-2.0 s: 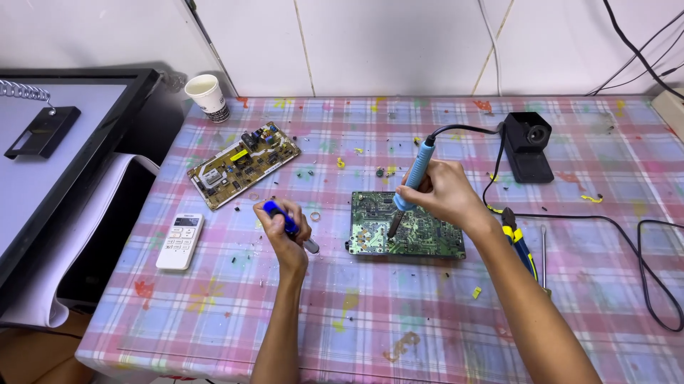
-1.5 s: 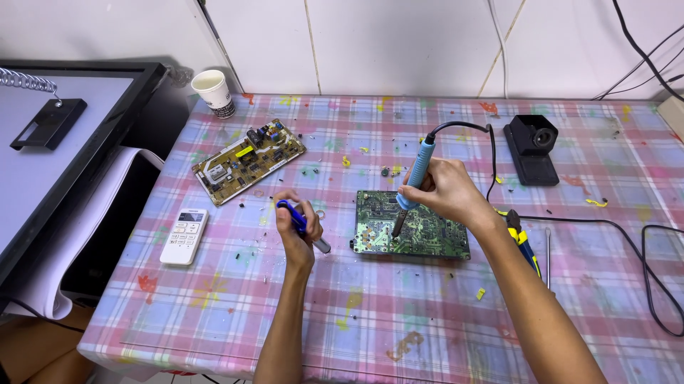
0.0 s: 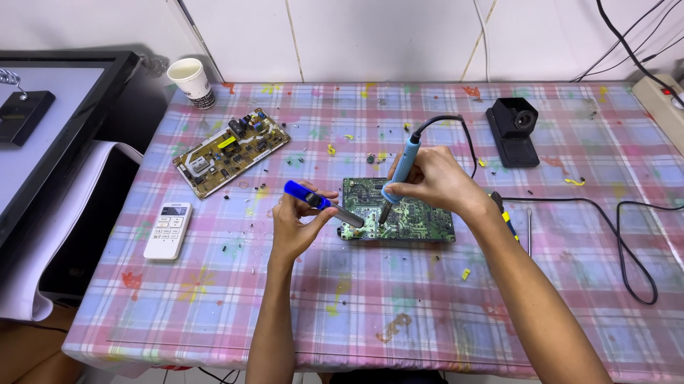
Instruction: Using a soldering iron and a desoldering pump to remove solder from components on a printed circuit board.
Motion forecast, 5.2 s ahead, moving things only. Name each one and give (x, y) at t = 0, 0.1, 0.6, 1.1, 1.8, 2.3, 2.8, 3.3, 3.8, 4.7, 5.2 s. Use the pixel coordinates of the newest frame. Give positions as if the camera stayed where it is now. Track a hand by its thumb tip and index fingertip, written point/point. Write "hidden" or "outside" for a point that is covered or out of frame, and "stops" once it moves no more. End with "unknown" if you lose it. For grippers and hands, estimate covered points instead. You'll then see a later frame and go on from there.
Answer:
light blue soldering iron: (400, 176) (400, 176) (415, 173) (449, 188) (483, 199) (472, 202) (452, 210) stops
blue and silver desoldering pump: (324, 205) (327, 205) (332, 209) (337, 213) (359, 200) (314, 194) (287, 209) (282, 216) (277, 209) (303, 198) (323, 205)
left hand: (334, 207)/(314, 192) (338, 209)/(318, 192) (342, 214)/(323, 198) (349, 218)/(331, 204) (376, 203)/(356, 195) (325, 181)/(304, 172) (275, 203)/(296, 212) (263, 206)/(289, 224) (276, 199)/(259, 199) (307, 195)/(297, 183) (330, 205)/(319, 192)
right hand: (386, 191)/(393, 182) (387, 190)/(392, 180) (403, 181)/(408, 176) (442, 186)/(443, 184) (479, 190)/(481, 191) (469, 194)/(469, 194) (447, 202)/(448, 203) (449, 203)/(450, 203) (448, 203)/(450, 203) (447, 204)/(448, 205) (445, 208)/(447, 208)

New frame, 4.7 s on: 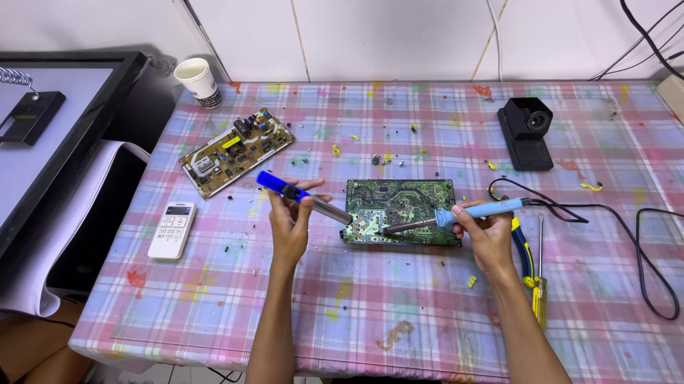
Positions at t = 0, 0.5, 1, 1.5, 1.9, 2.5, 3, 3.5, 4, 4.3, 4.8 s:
light blue soldering iron: (457, 215) (457, 218) (455, 227) (457, 238) (459, 233) (459, 238) (459, 239) (458, 239) (459, 237) stops
blue and silver desoldering pump: (305, 198) (325, 206) (325, 206) (326, 206) (327, 208) (329, 209) stops
left hand: (308, 196)/(299, 183) (332, 206)/(321, 193) (333, 206)/(322, 193) (333, 209)/(323, 195) (334, 210)/(324, 195) (338, 212)/(329, 198) (342, 217)/(331, 203) (346, 220)/(334, 204) (345, 219)/(331, 205) stops
right hand: (454, 207)/(455, 207) (452, 210)/(454, 211) (450, 225)/(451, 219) (457, 243)/(454, 236) (462, 236)/(459, 229) (461, 243)/(460, 236) (460, 245)/(459, 239) (460, 245)/(459, 238) (460, 240)/(460, 232) (462, 236)/(461, 232) (464, 232)/(462, 229)

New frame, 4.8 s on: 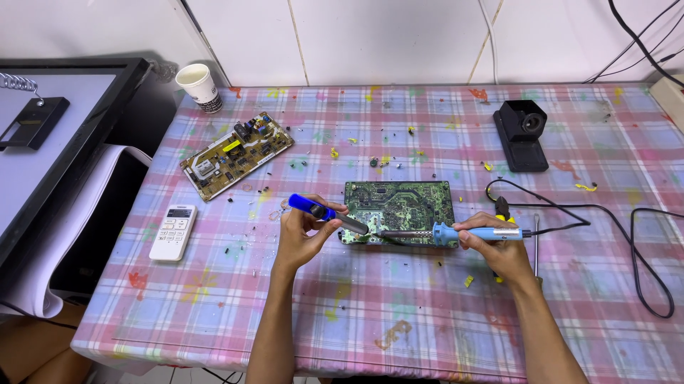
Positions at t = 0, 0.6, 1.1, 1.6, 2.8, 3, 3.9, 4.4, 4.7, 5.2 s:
right hand: (460, 232)/(458, 230) (460, 230)/(457, 227) (460, 234)/(456, 232) (458, 244)/(456, 239) (457, 247)/(457, 240) (458, 243)/(457, 236) (459, 248)/(458, 240) (458, 247)/(457, 239) (457, 246)/(456, 237) (462, 235)/(461, 228)

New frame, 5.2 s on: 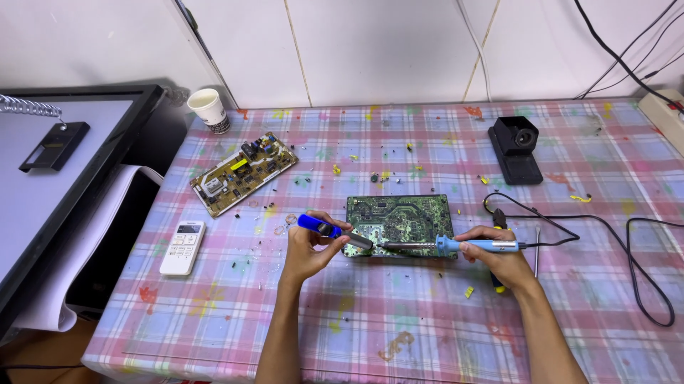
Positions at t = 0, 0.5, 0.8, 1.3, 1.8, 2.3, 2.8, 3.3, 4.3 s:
light blue soldering iron: (456, 245) (474, 228) (470, 228) (468, 231) (468, 232) (470, 232) (471, 232) (469, 234) (454, 238)
blue and silver desoldering pump: (336, 233) (363, 222) (337, 224) (296, 222) (292, 233) (289, 235) (285, 236) (288, 226) (306, 216)
left hand: (347, 237)/(331, 226) (379, 230)/(375, 222) (347, 220)/(339, 215) (303, 214)/(300, 211) (261, 239)/(300, 242) (274, 224)/(281, 221) (268, 226)/(263, 225) (293, 219)/(275, 215) (320, 214)/(303, 209)
right hand: (460, 246)/(459, 240) (481, 226)/(482, 219) (475, 226)/(477, 219) (476, 226)/(475, 219) (474, 226)/(473, 220) (475, 225)/(475, 222) (477, 225)/(477, 220) (475, 226)/(474, 222) (459, 234)/(456, 229)

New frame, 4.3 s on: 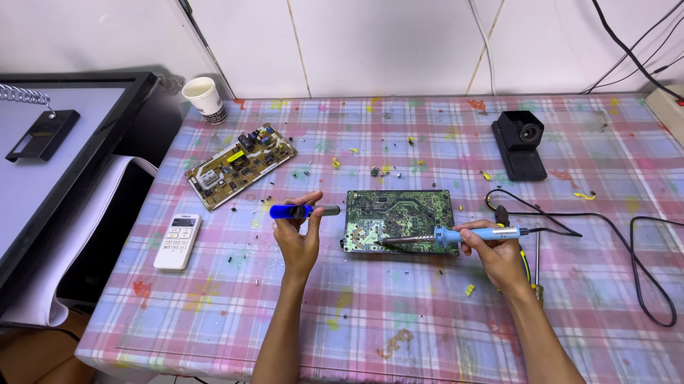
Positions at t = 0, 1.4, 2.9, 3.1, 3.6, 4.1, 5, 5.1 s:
light blue soldering iron: (456, 236) (406, 194) (391, 186) (391, 185) (386, 187) (388, 187) (440, 206) (447, 216)
blue and silver desoldering pump: (305, 211) (287, 205) (289, 205) (290, 204) (280, 203) (284, 206) (333, 225) (333, 225)
left hand: (319, 209)/(301, 204) (299, 197)/(277, 195) (302, 197)/(282, 195) (303, 198)/(280, 194) (290, 199)/(261, 189) (294, 203)/(268, 192) (343, 231)/(326, 216) (346, 232)/(329, 217)
right hand: (461, 231)/(458, 226) (399, 204)/(396, 195) (383, 195)/(382, 184) (383, 194)/(382, 183) (375, 196)/(380, 186) (378, 197)/(382, 187) (436, 207)/(434, 201) (444, 214)/(441, 210)

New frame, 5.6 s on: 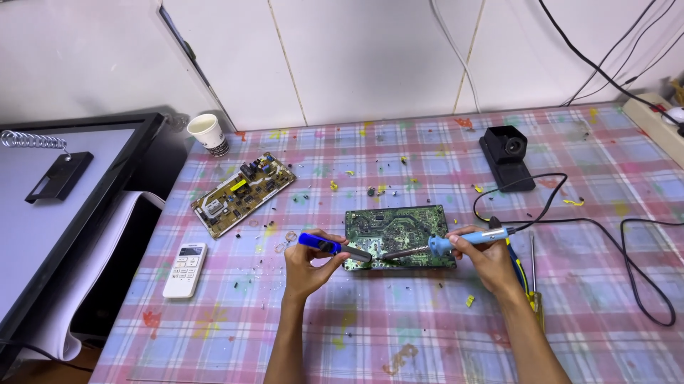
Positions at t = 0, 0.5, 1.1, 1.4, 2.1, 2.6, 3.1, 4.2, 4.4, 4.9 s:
light blue soldering iron: (451, 243) (482, 230) (464, 237) (454, 239) (439, 246) (438, 248) (409, 230) (391, 230) (377, 231) (379, 233)
blue and silver desoldering pump: (335, 247) (380, 233) (287, 229) (293, 229) (275, 233) (276, 232) (269, 231) (294, 221) (282, 222) (282, 239)
green circuit board: (398, 238) (399, 236) (393, 237) (393, 237) (393, 237) (393, 237) (389, 237) (380, 243) stops
left hand: (345, 252)/(330, 239) (395, 241)/(389, 227) (291, 223)/(293, 215) (309, 223)/(305, 225) (282, 224)/(273, 221) (283, 223)/(275, 220) (274, 221)/(267, 220) (302, 216)/(297, 212) (287, 215)/(280, 206) (249, 235)/(285, 241)
right hand: (449, 238)/(449, 235) (485, 224)/(487, 221) (469, 230)/(468, 227) (459, 232)/(458, 230) (442, 242)/(441, 239) (441, 242)/(440, 240) (406, 225)/(408, 223) (386, 237)/(383, 231) (372, 243)/(371, 236) (374, 248)/(373, 240)

